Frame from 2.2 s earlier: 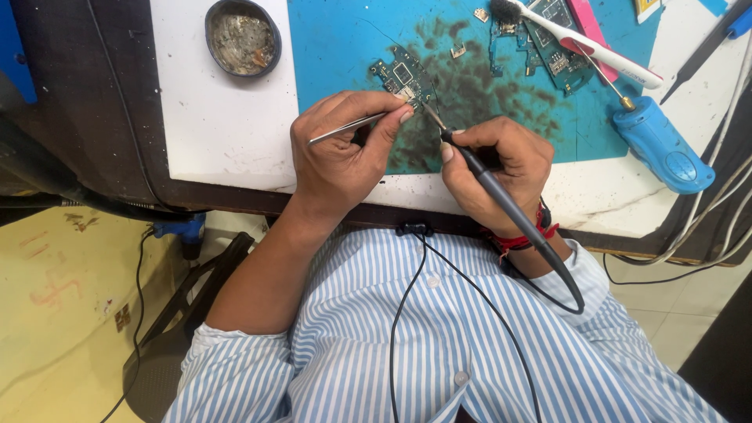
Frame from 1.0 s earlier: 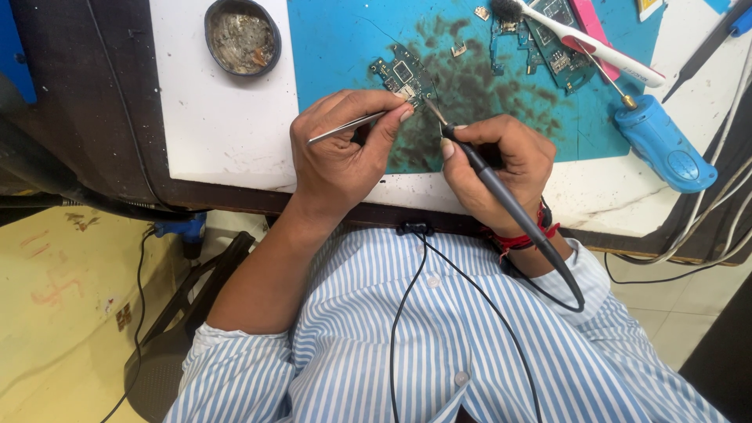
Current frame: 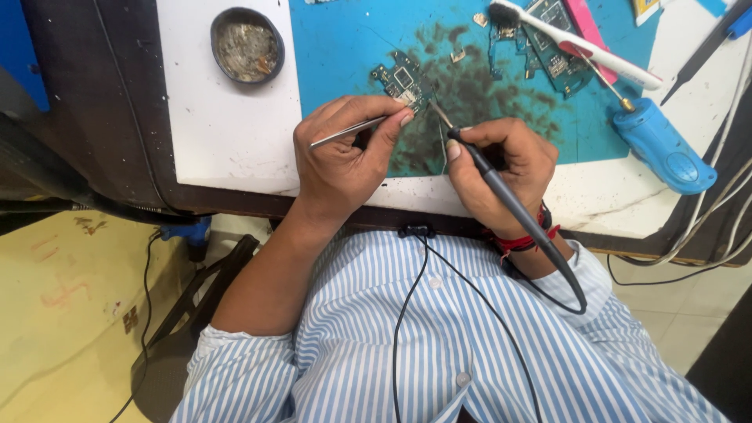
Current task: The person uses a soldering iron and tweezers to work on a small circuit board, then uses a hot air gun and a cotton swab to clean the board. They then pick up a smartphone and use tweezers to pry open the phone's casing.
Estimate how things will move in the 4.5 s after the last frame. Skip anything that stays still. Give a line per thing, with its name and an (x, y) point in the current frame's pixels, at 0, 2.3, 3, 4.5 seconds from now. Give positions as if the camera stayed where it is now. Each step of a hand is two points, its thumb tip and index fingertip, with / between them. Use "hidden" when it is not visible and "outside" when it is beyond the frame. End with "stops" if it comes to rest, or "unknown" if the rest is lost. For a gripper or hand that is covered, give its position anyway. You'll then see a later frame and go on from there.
metal tweezers: (357, 127) (317, 220) (330, 214) (507, 160)
left hand: (407, 114)/(401, 110) (369, 214)/(353, 201) (379, 208)/(372, 201) (442, 179)/(433, 163)

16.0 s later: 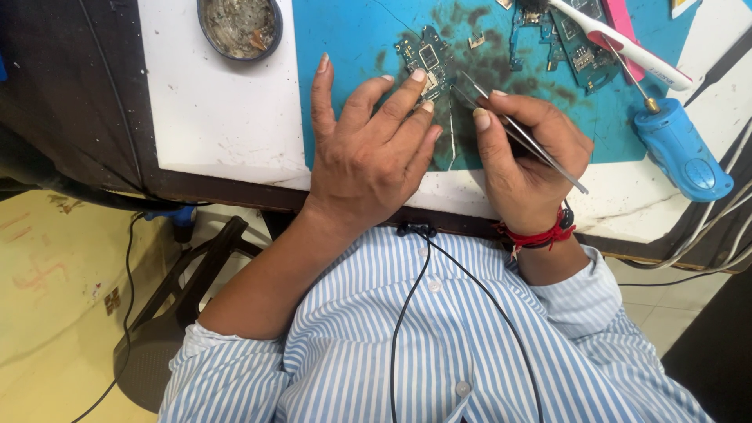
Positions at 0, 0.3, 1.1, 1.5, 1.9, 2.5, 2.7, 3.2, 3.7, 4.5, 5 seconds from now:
metal tweezers: (521, 135) (528, 145) (653, 122) (606, 104) (602, 99) stops
small green circuit board: (425, 65) (421, 62) (426, 57) (430, 52) (431, 52) (429, 49) (430, 49) (425, 56) (426, 54) (437, 81) (426, 89)
white and pink toothbrush: (610, 38) (610, 38) (610, 38) (610, 38) (626, 15) (577, 73) (556, 59) (577, 38) (577, 39) (637, 46) (492, 131)
left hand: (430, 130)/(421, 112) (437, 132)/(424, 105) (438, 146)/(421, 141) (446, 153)/(403, 155) (430, 118)/(418, 75) (440, 124)/(425, 68) (442, 124)/(424, 71) (439, 124)/(423, 75) (439, 125)/(421, 77) (421, 98)/(443, 44) (415, 96)/(415, 49)
right hand: (483, 111)/(495, 99) (481, 125)/(499, 108) (595, 103)/(596, 81) (616, 79)/(640, 63) (633, 35)/(634, 13) (546, 74)/(531, 67) (529, 72)/(503, 71) (534, 63)/(498, 62) (525, 71)/(492, 60) (625, 73)/(616, 35) (476, 119)/(457, 79)

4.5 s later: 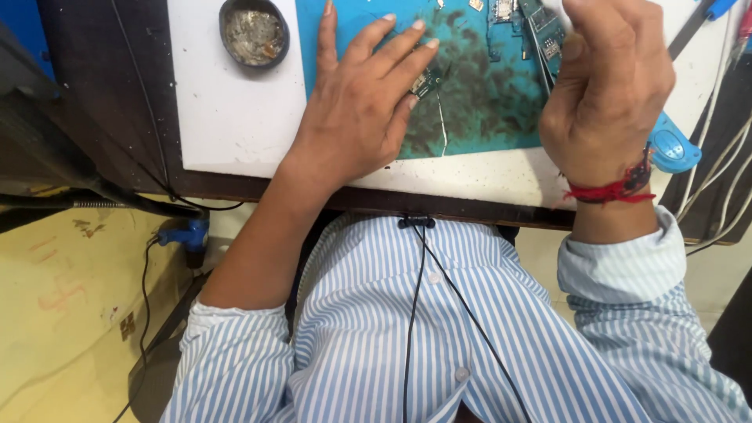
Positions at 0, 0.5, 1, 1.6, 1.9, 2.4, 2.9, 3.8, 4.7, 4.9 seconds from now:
small green circuit board: (423, 82) (414, 91) (415, 88) (414, 79) (412, 84) (417, 90) (415, 88) (413, 86) (413, 83) (411, 92)
white and pink toothbrush: (576, 26) (473, 117) (461, 97) (459, 86) (455, 94) (463, 110) (467, 119) (458, 106) (457, 102) (457, 117)
left hand: (410, 98)/(425, 49) (406, 97)/(403, 57) (404, 98)/(405, 57) (406, 91)/(402, 55) (406, 93)/(402, 58) (407, 97)/(405, 62) (408, 95)/(405, 58) (407, 97)/(403, 62) stops
right hand: (577, 56)/(561, 22) (460, 112)/(439, 77) (459, 105)/(435, 70) (451, 98)/(430, 65) (448, 102)/(428, 64) (449, 108)/(428, 69) (448, 109)/(427, 71) (448, 105)/(426, 66) (447, 108)/(425, 68) (442, 105)/(418, 66)

